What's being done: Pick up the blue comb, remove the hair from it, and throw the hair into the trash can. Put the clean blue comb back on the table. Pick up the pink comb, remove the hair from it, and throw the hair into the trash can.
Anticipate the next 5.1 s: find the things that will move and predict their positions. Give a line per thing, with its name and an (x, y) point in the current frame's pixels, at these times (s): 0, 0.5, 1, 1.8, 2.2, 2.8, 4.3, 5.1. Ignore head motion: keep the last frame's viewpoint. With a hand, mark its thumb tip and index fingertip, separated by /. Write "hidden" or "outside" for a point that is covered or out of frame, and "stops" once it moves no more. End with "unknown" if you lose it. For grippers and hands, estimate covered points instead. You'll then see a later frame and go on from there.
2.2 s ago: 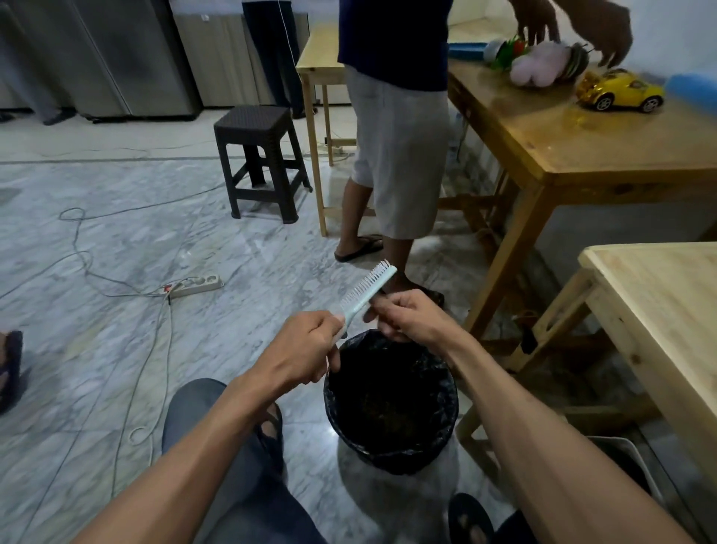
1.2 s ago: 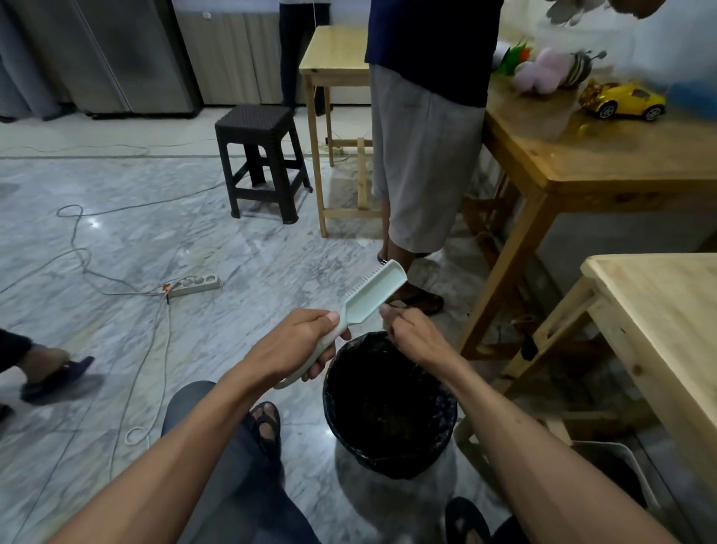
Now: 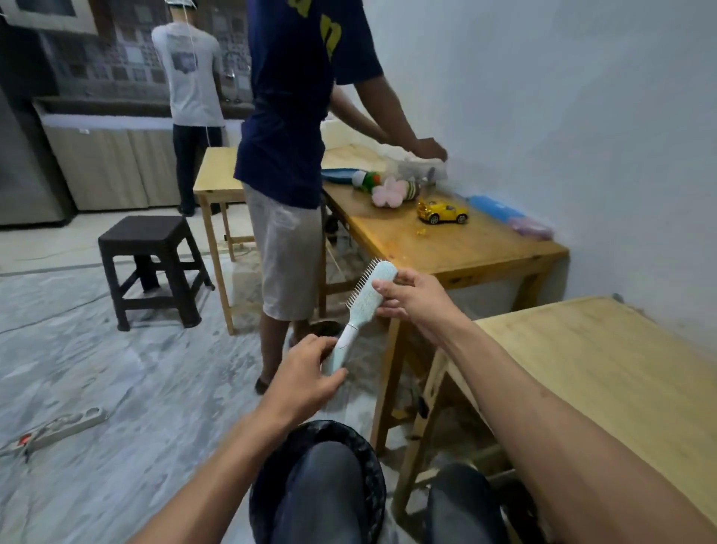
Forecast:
light blue comb: (361, 310) (554, 294) (705, 372) outside outside outside outside hidden
pink comb: hidden outside outside outside outside outside (487, 363) (329, 397)
clump of brown hair: hidden outside outside outside hidden hidden (495, 341) (339, 386)
left hand: (345, 366)/(342, 340) (542, 340)/(534, 321) (687, 398)/(671, 390) outside outside outside (503, 358)/(490, 391) (334, 397)/(305, 432)
right hand: (374, 286)/(378, 282) (579, 268)/(594, 266) outside outside outside outside (532, 321)/(519, 325) (368, 375)/(367, 378)

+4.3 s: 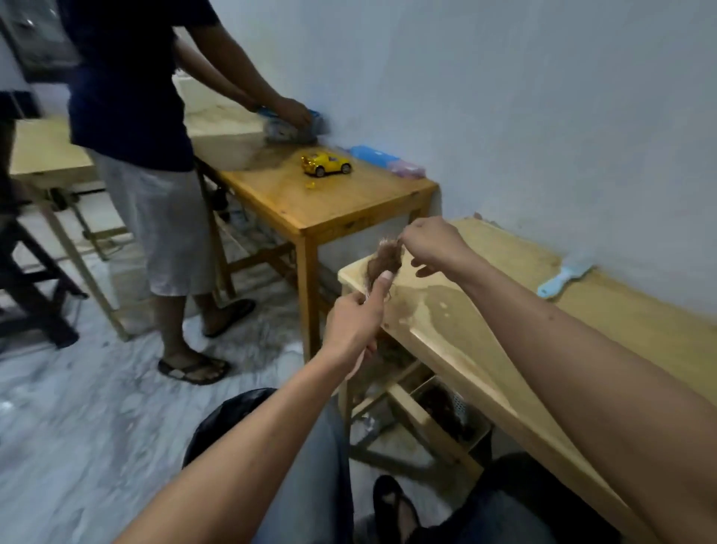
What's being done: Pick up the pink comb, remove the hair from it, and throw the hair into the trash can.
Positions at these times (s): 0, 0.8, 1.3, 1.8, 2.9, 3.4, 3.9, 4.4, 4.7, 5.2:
pink comb: (379, 280) (244, 355) (189, 399) (192, 401) (148, 380) (182, 379) (169, 370) (191, 383) (167, 370) (190, 374)
clump of brown hair: (384, 264) (250, 344) (218, 378) (231, 378) (149, 373) (200, 393) (238, 413) (210, 419) (233, 432) (225, 409)
left hand: (389, 271)/(386, 305) (248, 354)/(226, 395) (196, 402)/(173, 441) (195, 402)/(170, 452) (147, 398)/(144, 417) (172, 410)/(170, 410) (161, 405)/(158, 404) (179, 418)/(177, 424) (157, 407)/(154, 419) (176, 409)/(174, 416)
right hand: (409, 238)/(401, 244) (281, 327)/(281, 331) (249, 346)/(254, 351) (267, 363)/(269, 364) (278, 388)/(281, 394) (201, 396)/(211, 394) (264, 405)/(266, 405) (202, 409)/(205, 401) (243, 413)/(245, 416) (217, 391)/(229, 371)

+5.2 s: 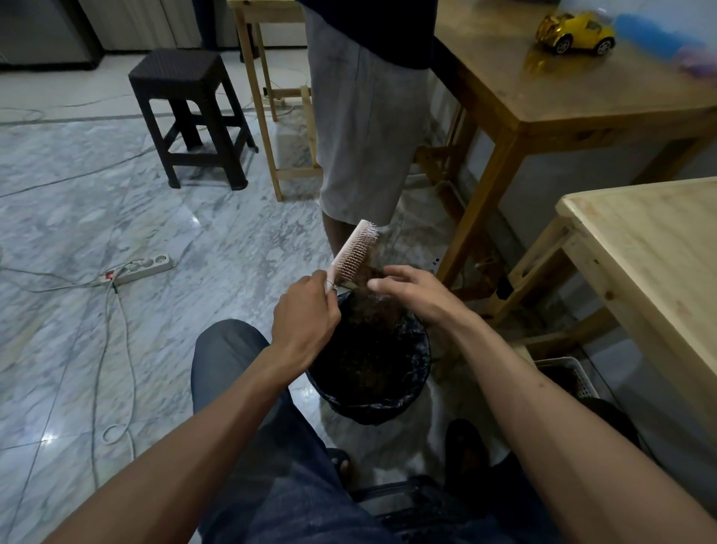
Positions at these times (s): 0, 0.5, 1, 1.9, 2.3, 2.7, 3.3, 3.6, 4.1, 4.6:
pink comb: (348, 257) (331, 235) (358, 259) (353, 242) (346, 255) (354, 259) (348, 247) (350, 245) (338, 238) (332, 235)
clump of brown hair: (378, 308) (387, 335) (372, 319) (367, 335) (361, 340) stops
left hand: (329, 286)/(325, 291) (318, 268)/(314, 278) (337, 287)/(332, 295) (335, 273)/(328, 283) (327, 282)/(325, 285) (334, 290)/(336, 293) (330, 281)/(330, 289) (329, 280)/(331, 287) (317, 276)/(317, 287) (315, 272)/(318, 278)
right hand: (370, 285)/(380, 268) (400, 318)/(401, 324) (369, 276)/(374, 275) (382, 304)/(380, 309) (382, 271)/(382, 264) (395, 262)/(394, 272) (399, 277)/(402, 258) (384, 265)/(381, 268) (399, 315)/(393, 297) (398, 288)/(395, 297)

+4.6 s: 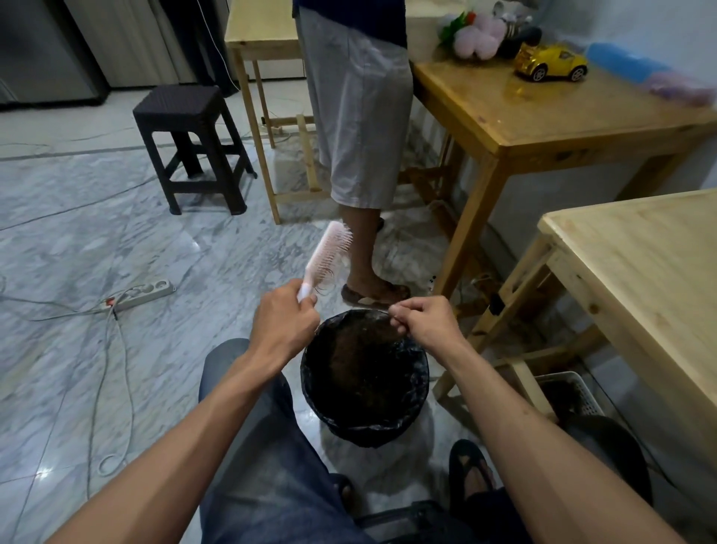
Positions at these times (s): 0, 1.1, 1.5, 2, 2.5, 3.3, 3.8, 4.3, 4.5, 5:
pink comb: (324, 258) (349, 276) (341, 274) (360, 276) (344, 266) (361, 268) (334, 259) (364, 278) (364, 287) (357, 279)
left hand: (308, 294)/(311, 300) (321, 305)/(324, 298) (311, 305)/(314, 295) (330, 309)/(333, 300) (322, 302)/(321, 295) (339, 308)/(340, 299) (313, 297)/(314, 292) (331, 312)/(338, 296) (331, 318)/(336, 299) (331, 311)/(330, 291)
right hand: (391, 307)/(388, 316) (387, 283)/(385, 285) (391, 297)/(388, 302) (354, 304)/(355, 294) (364, 300)/(371, 293) (346, 294)/(350, 302) (379, 336)/(380, 321) (386, 268)/(384, 278) (390, 281)/(388, 295) (378, 288)/(375, 291)

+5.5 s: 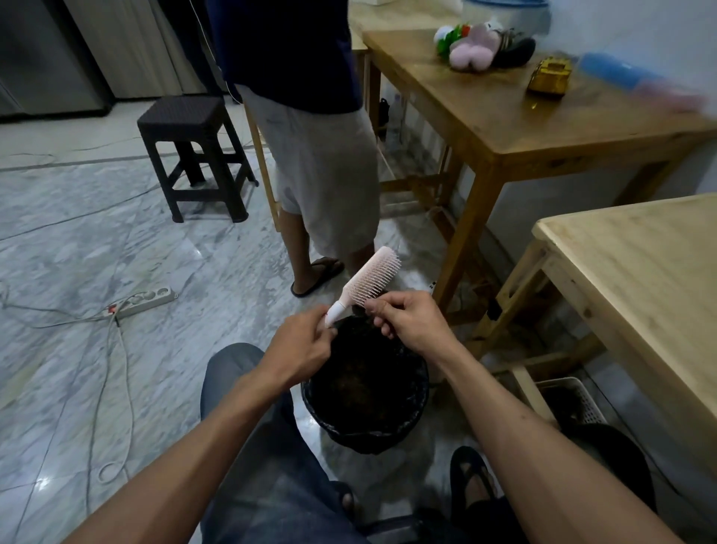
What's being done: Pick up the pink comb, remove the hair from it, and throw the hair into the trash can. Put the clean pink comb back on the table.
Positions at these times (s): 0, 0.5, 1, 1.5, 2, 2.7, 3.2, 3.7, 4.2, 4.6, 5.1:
pink comb: (362, 285) (337, 281) (356, 294) (361, 297) (365, 295) (400, 313) (403, 282) (502, 211) outside outside outside
left hand: (333, 326)/(338, 315) (320, 305)/(312, 313) (326, 299)/(324, 320) (340, 318)/(336, 329) (345, 320)/(351, 340) (348, 305)/(353, 313) (396, 343)/(388, 337) (476, 296)/(468, 275) outside outside outside
right hand: (367, 302)/(366, 313) (390, 345)/(373, 309) (380, 307)/(374, 307) (383, 288)/(383, 306) (355, 298)/(356, 312) (388, 309)/(396, 311) (395, 283)/(406, 266) (506, 197)/(510, 195) outside outside outside

